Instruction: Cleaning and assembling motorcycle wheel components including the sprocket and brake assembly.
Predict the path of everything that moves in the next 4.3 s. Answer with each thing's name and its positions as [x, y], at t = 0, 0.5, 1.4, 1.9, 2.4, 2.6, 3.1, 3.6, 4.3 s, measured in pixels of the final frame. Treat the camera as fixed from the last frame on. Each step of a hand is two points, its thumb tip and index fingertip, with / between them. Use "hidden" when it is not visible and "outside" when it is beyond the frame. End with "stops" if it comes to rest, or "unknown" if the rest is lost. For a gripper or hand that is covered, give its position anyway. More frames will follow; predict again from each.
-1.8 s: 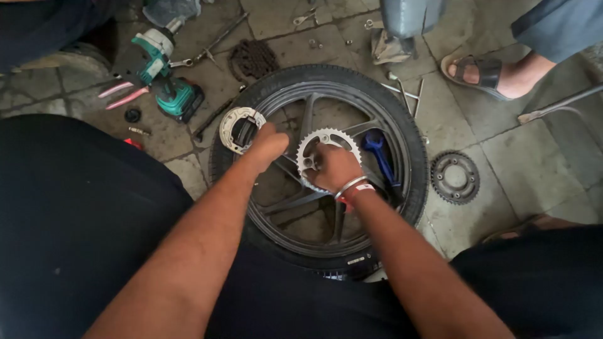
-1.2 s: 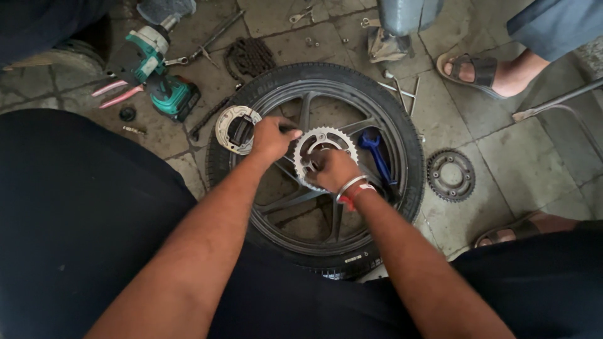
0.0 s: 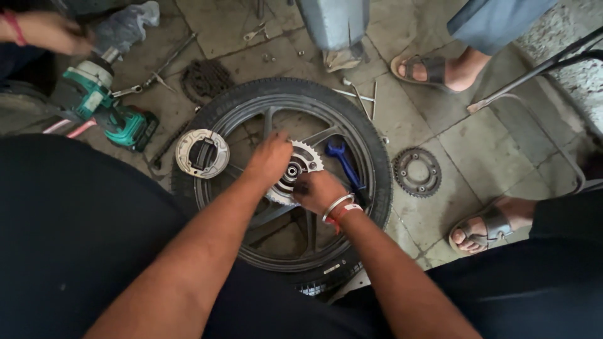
silver sprocket with hub carrier: [293, 171] [293, 172] [291, 173] [293, 173] [291, 174] [292, 175] [286, 175] [269, 200] [269, 200]
green cordless impact wrench: [102, 102] [102, 102] [102, 102] [102, 102] [102, 102] [102, 102] [102, 102] [102, 102] [95, 85]
left hand: [283, 152]/[285, 154] [293, 154]/[287, 150] [290, 155]/[282, 133] [274, 155]/[276, 133] [291, 158]/[279, 142] [279, 160]/[280, 142] [259, 139]/[261, 119] [129, 111]/[100, 60] [103, 77]/outside
right hand: [295, 197]/[296, 189] [294, 196]/[296, 189] [296, 197]/[296, 188] [296, 196]/[297, 186] [294, 196]/[296, 188] [295, 195]/[298, 187] [295, 190]/[297, 184] [308, 190]/[310, 180] [269, 192]/[278, 144]

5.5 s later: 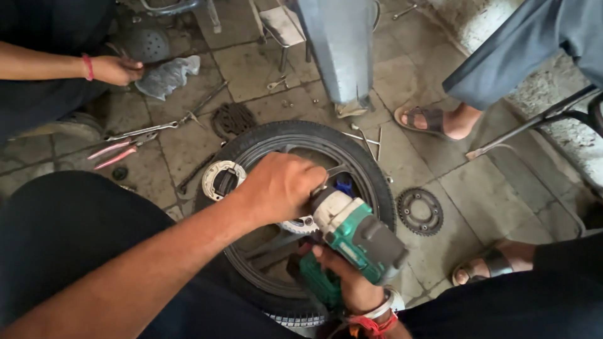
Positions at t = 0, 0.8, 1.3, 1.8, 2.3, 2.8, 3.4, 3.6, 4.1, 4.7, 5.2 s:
green cordless impact wrench: [349, 243] [365, 232] [363, 215] [338, 214] [339, 208] [335, 211] [331, 214] [330, 215] [330, 216] [326, 213] [327, 191]
left hand: [312, 198]/[310, 185] [310, 197]/[318, 180] [318, 213]/[326, 198] [309, 224]/[308, 204] [343, 182]/[334, 173] [338, 178]/[330, 177] [338, 195]/[324, 211] [337, 196]/[324, 213] [337, 198]/[324, 215] [305, 246]/[314, 203] [304, 199]/[309, 185]
right hand: [320, 251]/[324, 236] [334, 243]/[345, 220] [351, 230]/[348, 215] [336, 223]/[339, 217] [332, 215]/[337, 207] [332, 212]/[337, 208] [335, 218]/[342, 209] [334, 218]/[339, 210] [334, 219]/[339, 213] [332, 228]/[341, 207] [331, 203]/[337, 189]

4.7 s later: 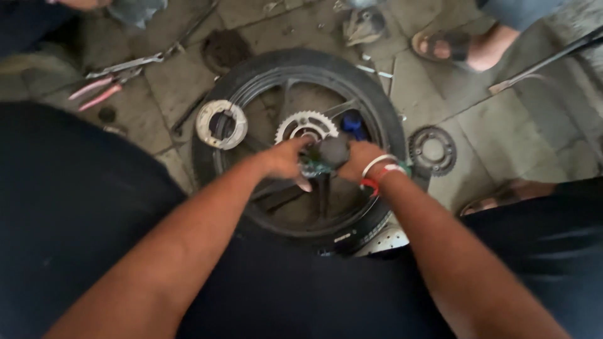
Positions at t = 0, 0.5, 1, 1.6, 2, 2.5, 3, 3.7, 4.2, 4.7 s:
green cordless impact wrench: [332, 156] [333, 132] [324, 111] [313, 101] [315, 103] [317, 101] [313, 105] [354, 109] [352, 113] [355, 120]
left hand: [309, 192]/[319, 146] [308, 141]/[314, 125] [291, 114]/[298, 103] [319, 71]/[319, 77] [322, 74]/[317, 83] [324, 74]/[321, 81] [309, 80]/[318, 89] [351, 79]/[340, 98] [351, 86]/[344, 107] [362, 96]/[353, 110]
right hand: [338, 173]/[349, 150] [339, 145]/[346, 130] [321, 116]/[331, 120] [318, 116]/[323, 99] [317, 115]/[328, 103] [316, 113]/[328, 105] [314, 120]/[327, 111] [356, 135]/[362, 126] [355, 127]/[361, 125] [355, 138]/[353, 130]

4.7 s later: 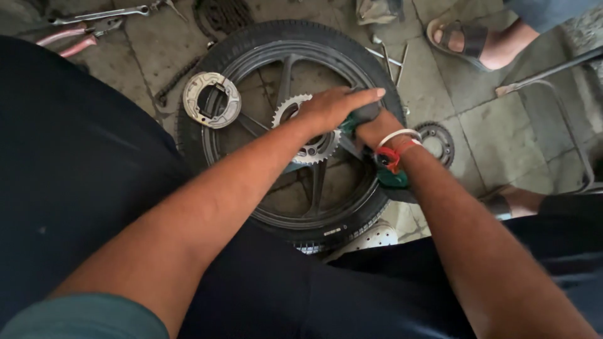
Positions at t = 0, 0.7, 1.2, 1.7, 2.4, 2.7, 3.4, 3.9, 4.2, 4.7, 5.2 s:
green cordless impact wrench: [365, 118] [362, 121] [360, 122] [366, 125] [300, 114] [298, 118] [295, 130] [296, 129] stops
left hand: [380, 95]/[363, 107] [377, 98]/[359, 108] [375, 99]/[364, 112] [376, 99]/[374, 108] [320, 78]/[326, 99] [316, 84]/[310, 96] [314, 98]/[317, 117] [316, 96]/[321, 115] stops
right hand: [360, 137]/[358, 127] [357, 127]/[366, 120] [357, 128]/[361, 124] [359, 136]/[356, 130] [313, 132]/[316, 131] [315, 132]/[315, 134] [303, 130]/[310, 117] [308, 135]/[310, 134] [306, 131]/[316, 121] [306, 130]/[316, 123] [306, 131]/[312, 126]

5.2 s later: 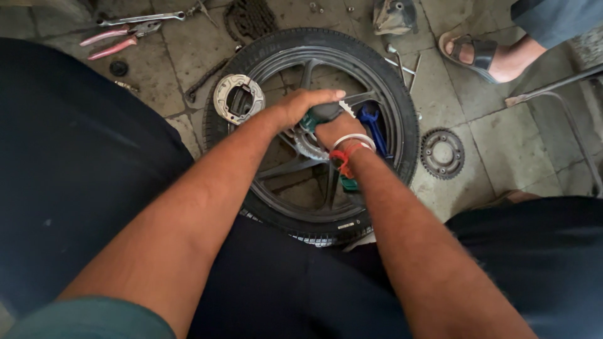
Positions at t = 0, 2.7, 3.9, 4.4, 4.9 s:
silver sprocket with hub carrier: [313, 139] [372, 72] [359, 77] [370, 67] [358, 67]
green cordless impact wrench: [324, 116] [121, 55] stops
right hand: [322, 127]/[327, 122] [396, 88]/[387, 68] [378, 99]/[400, 77] [376, 110]/[401, 87] [369, 110]/[385, 92]

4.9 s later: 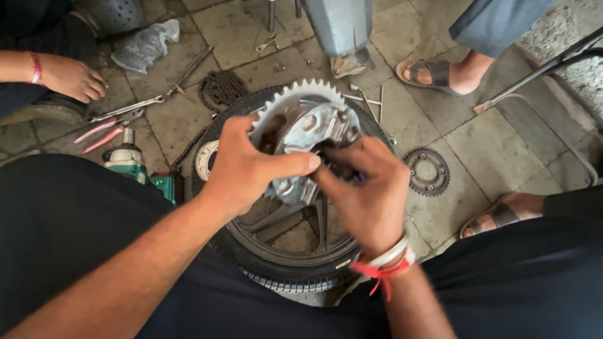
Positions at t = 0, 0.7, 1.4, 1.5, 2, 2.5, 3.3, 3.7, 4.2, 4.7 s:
silver sprocket with hub carrier: [303, 139] [326, 167] [320, 165] [318, 164] [274, 153] [260, 138] [244, 125] [189, 73] [169, 79] [225, 125]
blue chain cleaning brush: hidden hidden hidden hidden [355, 169] [352, 155] [406, 111] stops
ring-shaped brake shoe pair: [207, 161] [207, 161] [207, 161] [207, 161] [207, 161] [207, 161] [207, 161] [219, 150] [233, 126] [319, 107]
left hand: [310, 162]/[308, 131] [314, 191]/[338, 159] [318, 156]/[317, 143] [317, 161]/[316, 141] [283, 147]/[272, 133] [265, 129]/[249, 132] [252, 115]/[239, 118] [193, 62]/[177, 68] [172, 64]/[159, 69] [228, 116]/[215, 121]
right hand: [320, 169]/[328, 152] [352, 159]/[336, 155] [345, 163]/[330, 150] [344, 161]/[327, 149] [352, 154]/[364, 154] [360, 168]/[367, 169] [370, 138]/[379, 133] [220, 195]/[229, 140] [242, 171]/[256, 119] [314, 135]/[345, 98]

